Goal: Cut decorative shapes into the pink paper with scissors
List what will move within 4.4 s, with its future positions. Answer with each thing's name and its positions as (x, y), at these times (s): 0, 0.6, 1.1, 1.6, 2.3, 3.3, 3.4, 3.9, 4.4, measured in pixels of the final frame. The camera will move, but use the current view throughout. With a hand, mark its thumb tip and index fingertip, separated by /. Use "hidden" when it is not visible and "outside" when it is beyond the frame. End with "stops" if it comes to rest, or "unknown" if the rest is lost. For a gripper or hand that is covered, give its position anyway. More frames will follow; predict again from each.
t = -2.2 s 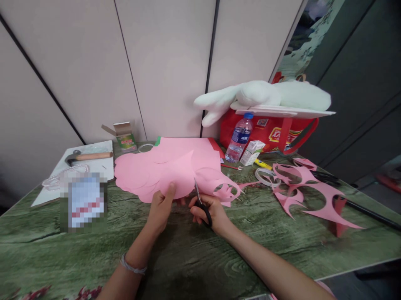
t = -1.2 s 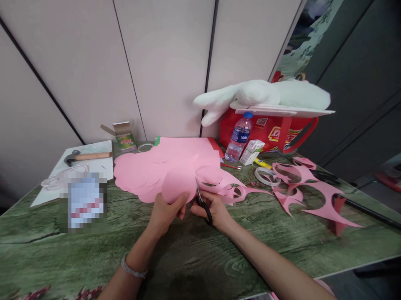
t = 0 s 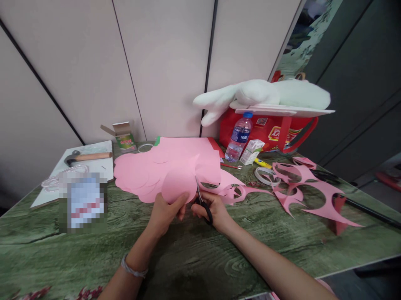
pink paper circle: (179, 185) (178, 184) (177, 183) (177, 183) (168, 182) (169, 183) (170, 184) (177, 188) (178, 188)
left hand: (189, 194)/(183, 213) (188, 192)/(182, 211) (186, 191)/(179, 212) (184, 190)/(177, 211) (181, 186)/(183, 200) (181, 187)/(182, 205) (182, 187)/(182, 205) (188, 192)/(188, 214) (190, 194)/(189, 216)
right hand: (190, 206)/(191, 205) (190, 206)/(192, 206) (190, 206)/(192, 206) (190, 206)/(192, 207) (195, 213)/(190, 202) (190, 210)/(190, 205) (190, 210)/(193, 207) (194, 211)/(194, 208) (194, 211)/(194, 210)

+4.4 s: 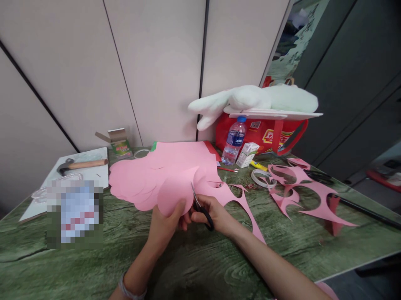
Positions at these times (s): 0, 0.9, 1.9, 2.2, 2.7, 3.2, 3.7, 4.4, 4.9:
left hand: (187, 201)/(187, 223) (185, 199)/(186, 222) (187, 201)/(186, 222) (185, 199)/(185, 219) (185, 199)/(184, 218) (178, 193)/(183, 212) (187, 201)/(182, 218) (185, 200)/(178, 219) (184, 196)/(182, 219)

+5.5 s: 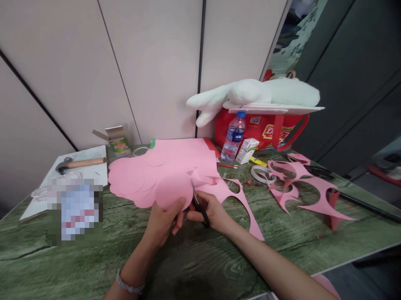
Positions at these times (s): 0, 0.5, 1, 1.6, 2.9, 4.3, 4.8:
left hand: (187, 197)/(180, 222) (188, 198)/(180, 222) (187, 197)/(179, 223) (188, 198)/(181, 222) (186, 198)/(180, 217) (182, 196)/(174, 215) (181, 195)/(173, 218)

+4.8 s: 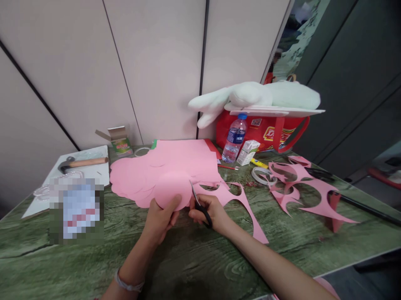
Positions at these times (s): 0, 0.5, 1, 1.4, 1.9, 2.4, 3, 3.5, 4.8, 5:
pink paper sheet with cut-out holes: (224, 195) (224, 195) (224, 194) (223, 190) (220, 189) (218, 187) (221, 191) stops
left hand: (183, 195)/(174, 218) (182, 194)/(175, 217) (185, 195)/(180, 217) (186, 198)/(180, 220) (184, 197)/(175, 222) (183, 198)/(176, 224) (183, 195)/(184, 221) (183, 195)/(177, 223) stops

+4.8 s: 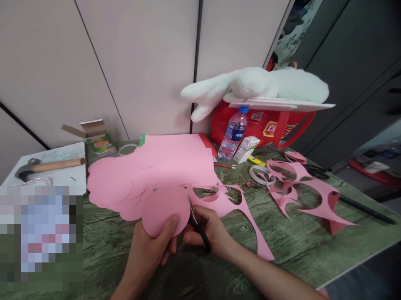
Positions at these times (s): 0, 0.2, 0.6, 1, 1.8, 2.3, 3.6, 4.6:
left hand: (178, 215)/(172, 253) (179, 214)/(170, 252) (177, 213)/(170, 254) (176, 213)/(167, 251) (172, 210)/(166, 245) (179, 216)/(166, 248) (176, 214)/(167, 238) (172, 212)/(162, 240)

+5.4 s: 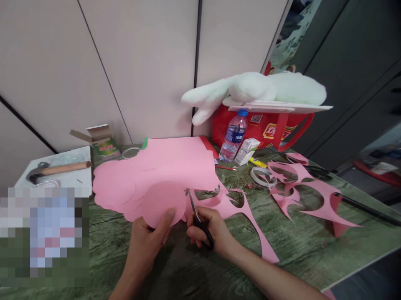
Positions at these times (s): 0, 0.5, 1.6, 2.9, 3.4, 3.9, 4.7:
black-handled scissors: (198, 222) (198, 218) (204, 217) (214, 202) (214, 201) (218, 200) (191, 231)
pink paper sheet with cut-out holes: (226, 208) (223, 206) (214, 203) (178, 196) (177, 197) (179, 195) (164, 184)
pink paper circle: (164, 205) (101, 195) (115, 187) hidden hidden hidden hidden
left hand: (173, 210)/(162, 242) (122, 192)/(120, 220) (181, 217)/(186, 229) unknown
right hand: (182, 232)/(190, 229) (182, 225)/(191, 225) (187, 221)/(194, 223) (197, 201)/(203, 198) (197, 201)/(203, 198) (201, 197)/(207, 196) (175, 256)/(181, 234)

